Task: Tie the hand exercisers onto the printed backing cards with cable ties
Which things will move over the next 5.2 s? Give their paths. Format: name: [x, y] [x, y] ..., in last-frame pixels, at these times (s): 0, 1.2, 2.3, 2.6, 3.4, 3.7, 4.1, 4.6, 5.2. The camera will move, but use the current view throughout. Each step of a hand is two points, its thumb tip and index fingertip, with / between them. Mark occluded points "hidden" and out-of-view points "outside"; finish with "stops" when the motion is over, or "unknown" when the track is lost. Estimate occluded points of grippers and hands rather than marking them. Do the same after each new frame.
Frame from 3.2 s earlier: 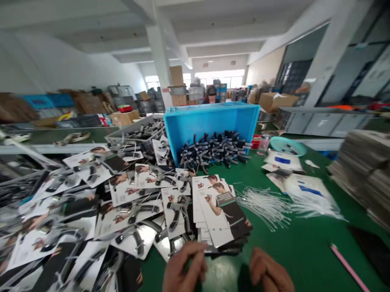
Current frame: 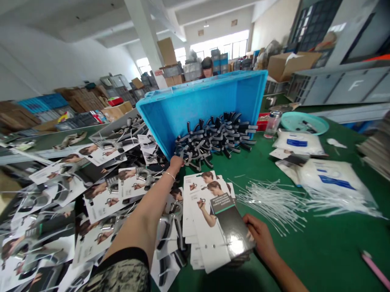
grey and black hand exerciser: [182, 157] [211, 215] [219, 227] [220, 227] [218, 230] [218, 229] [214, 228] [209, 222] [207, 224]
printed backing card: [222, 225] [216, 232] [216, 240] [217, 241] [214, 242] [214, 242] [212, 241] [209, 232] [205, 230]
left hand: [190, 157]/[187, 155] [197, 217]/[198, 205] [212, 215]/[217, 213] [211, 215]/[216, 213] [212, 216]/[217, 215] [214, 221]/[219, 220] [210, 208]/[210, 211] [219, 255]/[219, 240] [185, 256]/[192, 246]
right hand: [246, 226]/[245, 231] [228, 222]/[229, 219] [222, 236]/[219, 235] [219, 217]/[220, 223] [217, 230]/[221, 236] [216, 225]/[218, 232] [221, 218]/[216, 210] [221, 219]/[217, 217] [212, 267]/[211, 265]

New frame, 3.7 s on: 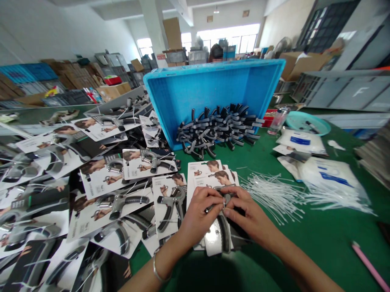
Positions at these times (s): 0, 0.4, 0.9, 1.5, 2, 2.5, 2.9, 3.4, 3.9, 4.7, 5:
grey and black hand exerciser: [225, 212] [221, 211] [216, 204] [217, 204] [217, 208] [218, 206] [218, 207] [214, 204] [215, 203] [98, 202] [40, 202]
printed backing card: [221, 223] [219, 222] [216, 213] [215, 209] [215, 213] [216, 212] [216, 213] [213, 208] [214, 203] [94, 200] [36, 198]
left hand: [222, 203]/[227, 203] [219, 190]/[219, 194] [227, 236]/[227, 222] [191, 235]/[197, 226] [208, 230]/[211, 228] [211, 229]/[215, 227] [211, 232]/[214, 230] [202, 227]/[203, 236] [209, 231]/[206, 214] unknown
right hand: [224, 208]/[225, 215] [229, 201]/[224, 193] [229, 203]/[225, 200] [219, 246]/[218, 244] [219, 229]/[214, 225] [223, 229]/[225, 235] [217, 232]/[219, 236] [210, 229]/[213, 232] [219, 222]/[217, 228] [256, 189]/[256, 192] [261, 182]/[260, 186]

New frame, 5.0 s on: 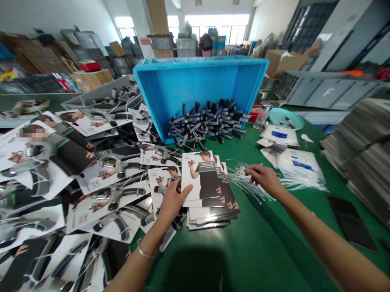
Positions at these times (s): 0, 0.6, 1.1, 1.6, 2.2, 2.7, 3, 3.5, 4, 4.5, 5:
printed backing card: [200, 177] [201, 188] [198, 190] [198, 193] [176, 237] [185, 198] [189, 201] [188, 229] [187, 233] [186, 228] [184, 229]
white cable tie: [251, 178] [256, 215] [219, 202] [219, 193] [187, 204] [199, 180] [196, 191] [188, 213] hidden hidden hidden
left hand: [192, 187]/[185, 178] [201, 202]/[210, 189] [202, 218]/[205, 221] [179, 196]/[176, 195] [159, 245]/[162, 233] [167, 195]/[173, 191] [185, 199]/[185, 199] [182, 238]/[190, 229] [176, 228]/[182, 225] [180, 231]/[183, 233] [178, 233]/[179, 236]
right hand: [246, 170]/[245, 174] [230, 193]/[222, 183] [216, 210]/[214, 209] [216, 195]/[216, 197] [185, 204]/[184, 205] [199, 182]/[196, 183] [191, 192]/[189, 194] [190, 210]/[187, 212] [193, 212]/[191, 212] [189, 211]/[188, 212] [192, 215]/[182, 219]

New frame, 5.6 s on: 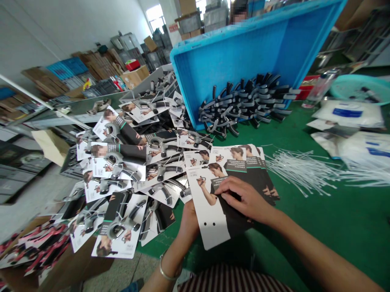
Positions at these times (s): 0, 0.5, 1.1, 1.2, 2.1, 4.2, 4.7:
printed backing card: [218, 202] [210, 194] [229, 176] [228, 176] [242, 189] [221, 182] [216, 179]
right hand: [224, 194]/[217, 195] [221, 185]/[221, 188] [273, 171]/[273, 170] [273, 170]/[273, 171] [254, 169]/[250, 165] unknown

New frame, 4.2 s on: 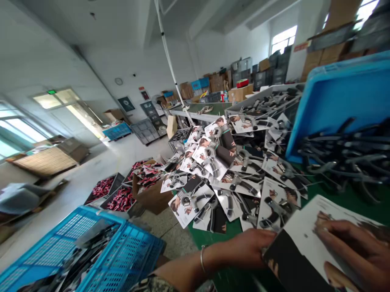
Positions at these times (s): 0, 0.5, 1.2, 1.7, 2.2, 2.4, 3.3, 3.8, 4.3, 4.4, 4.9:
printed backing card: [323, 253] [310, 241] [304, 235] outside outside outside outside outside outside outside outside
grey and black hand exerciser: hidden hidden hidden hidden hidden hidden hidden hidden [362, 186] [376, 190] outside
left hand: [284, 269]/[284, 263] [304, 284]/[288, 265] [305, 258]/[303, 253] [306, 260]/[305, 264] [308, 268]/[302, 255] [300, 256]/[295, 235] [287, 255]/[294, 269] [294, 291]/outside [278, 270]/[289, 272] [277, 273]/[287, 275] outside

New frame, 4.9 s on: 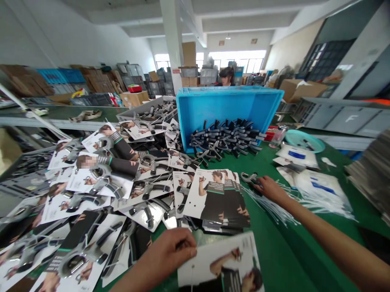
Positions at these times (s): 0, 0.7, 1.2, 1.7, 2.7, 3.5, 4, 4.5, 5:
printed backing card: [221, 266] [216, 200] [221, 196] [223, 197] [236, 200] [237, 212] [232, 212] [258, 226] [256, 255]
white cable tie: [193, 272] [203, 211] [217, 213] [218, 212] [226, 222] [226, 239] [223, 240] [229, 236] [242, 229]
grey and black hand exerciser: [253, 182] [270, 166] [234, 183] [269, 202] [277, 199] stops
left hand: [195, 252]/[194, 256] [191, 206]/[187, 197] [198, 208]/[196, 200] [200, 196]/[204, 192] [224, 192]/[222, 181] [221, 204]/[219, 191] [220, 203]/[217, 191] [221, 219]/[228, 212] [224, 259]/[243, 244]
right hand: [256, 185]/[258, 183] [275, 164]/[273, 173] [247, 182]/[244, 192] [278, 200]/[279, 203] [257, 189]/[250, 188] unknown

